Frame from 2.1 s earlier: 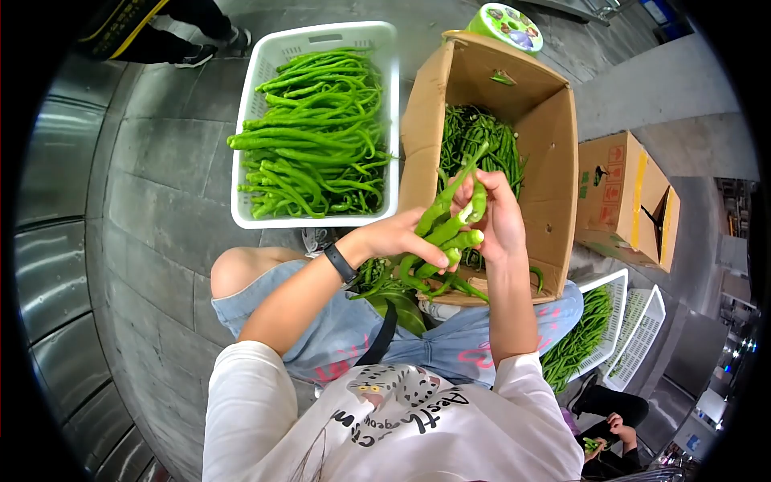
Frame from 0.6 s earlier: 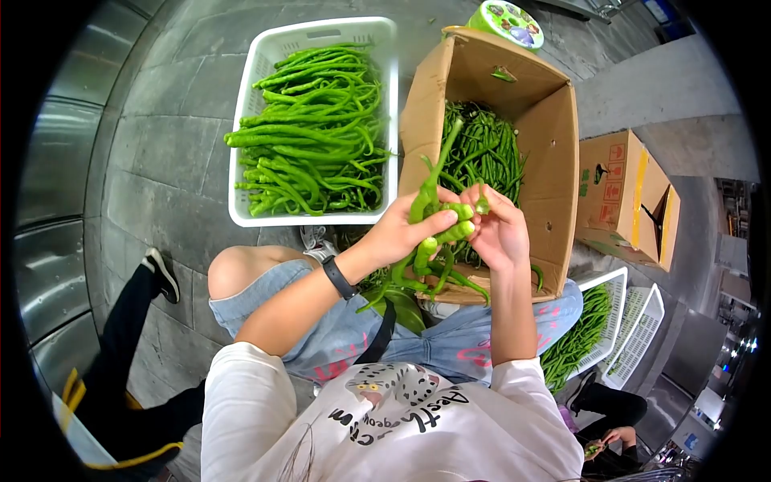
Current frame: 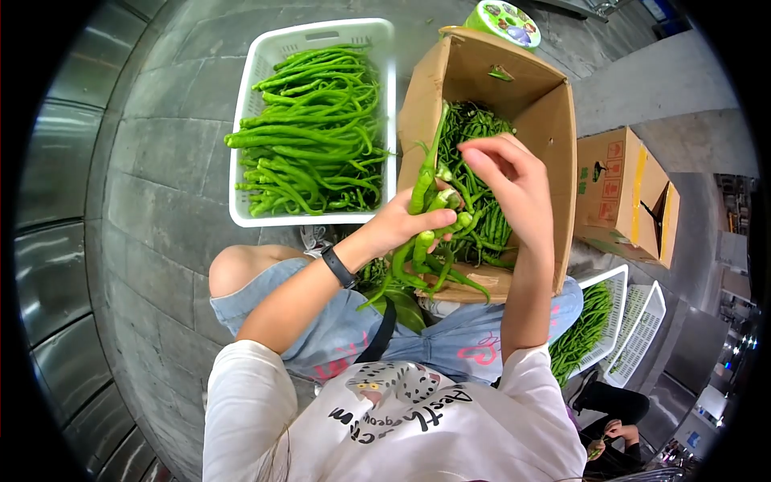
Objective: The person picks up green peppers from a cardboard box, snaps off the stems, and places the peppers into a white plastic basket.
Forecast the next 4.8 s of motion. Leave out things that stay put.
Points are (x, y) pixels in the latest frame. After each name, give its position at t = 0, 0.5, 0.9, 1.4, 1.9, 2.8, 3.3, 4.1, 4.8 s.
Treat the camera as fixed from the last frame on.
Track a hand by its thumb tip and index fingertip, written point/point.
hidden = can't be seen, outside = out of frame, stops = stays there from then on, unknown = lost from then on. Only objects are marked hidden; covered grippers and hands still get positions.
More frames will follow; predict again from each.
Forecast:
bunch of long green peppers: (429, 227) (426, 221) (430, 229) (428, 238) (430, 238) (426, 201) (534, 217) (508, 191) (367, 113)
left hand: (453, 214)/(457, 200) (455, 209)/(458, 195) (463, 223)/(462, 200) (457, 237)/(455, 220) (459, 240)/(464, 223) (410, 156)/(430, 155) (462, 216)/(490, 239) (452, 239)/(451, 224) (328, 157)/(328, 159)
right hand: (468, 157)/(470, 152) (445, 160)/(447, 158) (455, 155)/(457, 182) (463, 172)/(462, 165) (457, 167)/(448, 181) (416, 228)/(426, 190) (588, 182)/(577, 171) (544, 163)/(529, 158) (427, 75)/(398, 82)

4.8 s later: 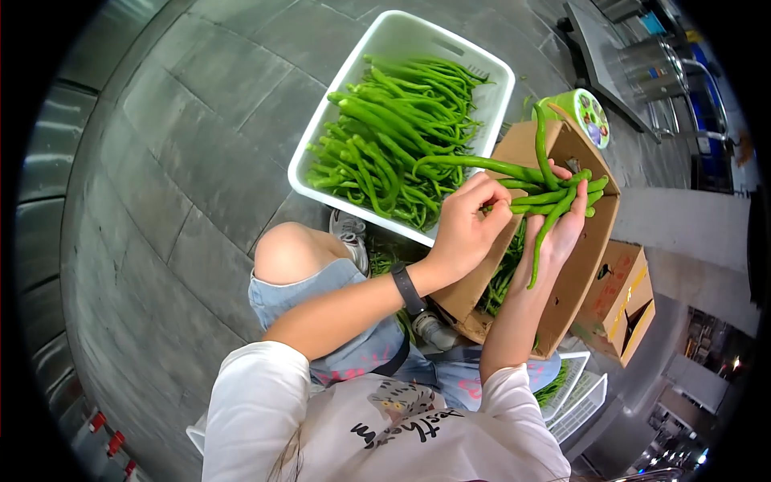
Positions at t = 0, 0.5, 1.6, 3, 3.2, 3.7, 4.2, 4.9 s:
bunch of long green peppers: (542, 188) (572, 77) hidden hidden hidden hidden hidden hidden
left hand: (504, 207)/(501, 208) (447, 159)/(456, 163) (436, 181)/(442, 171) (410, 294)/(412, 288) (437, 271)/(443, 259) (453, 270)/(462, 256) (474, 264)/(480, 254) (574, 241)/(575, 240)
right hand: (585, 183)/(567, 175) (579, 53)/(574, 58) (577, 269)/(575, 266) (540, 223)/(540, 231) (510, 212)/(515, 223) (480, 240)/(491, 236) (475, 231)/(484, 229) (537, 315)/(545, 302)

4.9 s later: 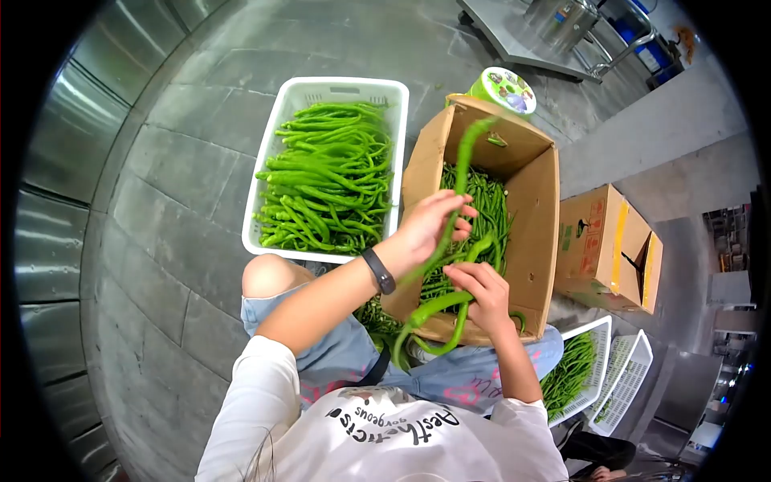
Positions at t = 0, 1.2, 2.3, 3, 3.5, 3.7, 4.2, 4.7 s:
bunch of long green peppers: (446, 265) (422, 239) (439, 260) (430, 278) (436, 286) (408, 241) (367, 212) (371, 209)
left hand: (460, 199)/(468, 199) (445, 237)/(448, 230) (446, 275)/(456, 274) (440, 294)/(448, 290) (444, 299)/(456, 287) (431, 257)/(438, 236) (385, 186)/(389, 180) (396, 190)/(398, 186)
right hand: (460, 287)/(451, 269) (454, 255)/(454, 244) (481, 243)/(476, 264) (449, 260)/(451, 245) (471, 239)/(464, 260) (460, 249)/(459, 250) (457, 273)/(438, 255) (466, 298)/(464, 287)

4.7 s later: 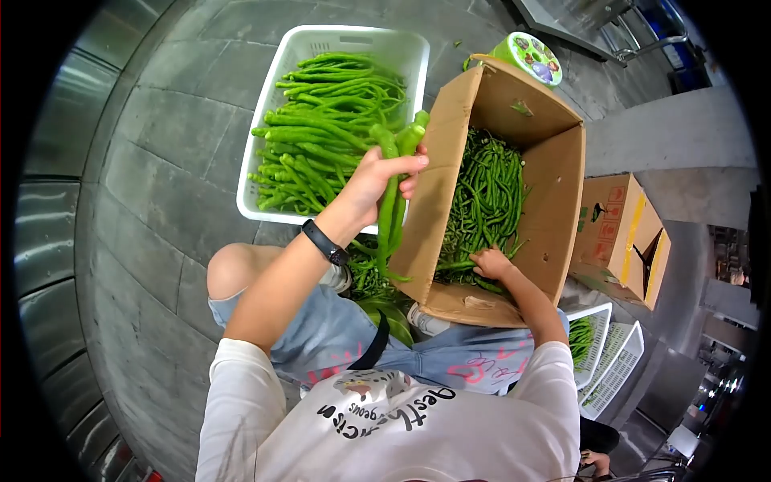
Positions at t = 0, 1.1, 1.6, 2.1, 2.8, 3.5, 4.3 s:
bunch of long green peppers: (393, 181) (429, 213) (440, 238) (421, 249) (433, 272) (397, 210) (409, 214)
long green pepper: hidden (494, 190) (490, 192) (523, 167) (492, 189) (454, 216) (462, 186)
left hand: (425, 160)/(426, 155) (431, 219)/(444, 194) (456, 255)/(469, 230) (450, 267)/(464, 243) (461, 297)/(474, 292) (425, 209)/(427, 179) (426, 230)/(443, 188)
right hand: (476, 272)/(474, 259) (498, 239)/(492, 226) (486, 245)/(490, 243) (518, 224)/(513, 223) (459, 289)/(464, 269) (513, 221)/(506, 214) (451, 269)/(457, 238)

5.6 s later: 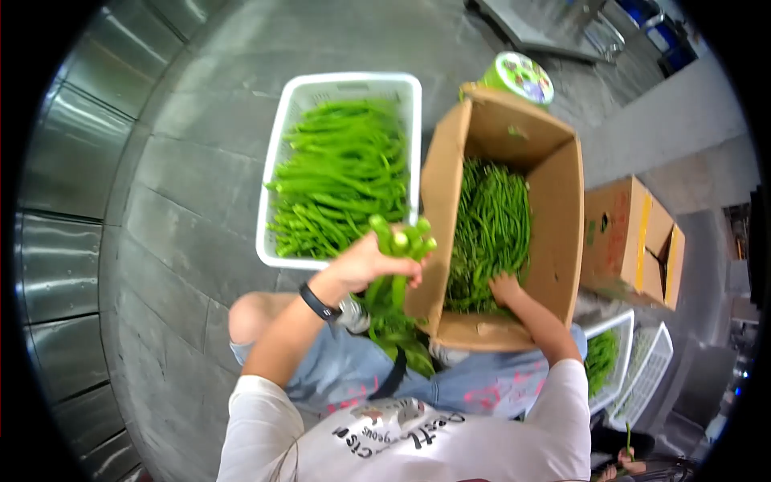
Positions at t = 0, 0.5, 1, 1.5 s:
bunch of long green peppers: (395, 259) (410, 261) (468, 339) (405, 296)
green pepper: hidden hidden (508, 340) (448, 281)
left hand: (420, 271)/(428, 248) (436, 276)/(444, 254) (467, 349)/(488, 325) (434, 305)/(436, 283)
right hand: (496, 296)/(491, 280) (520, 270)/(517, 262) (514, 350)/(519, 337) (474, 275)/(467, 265)

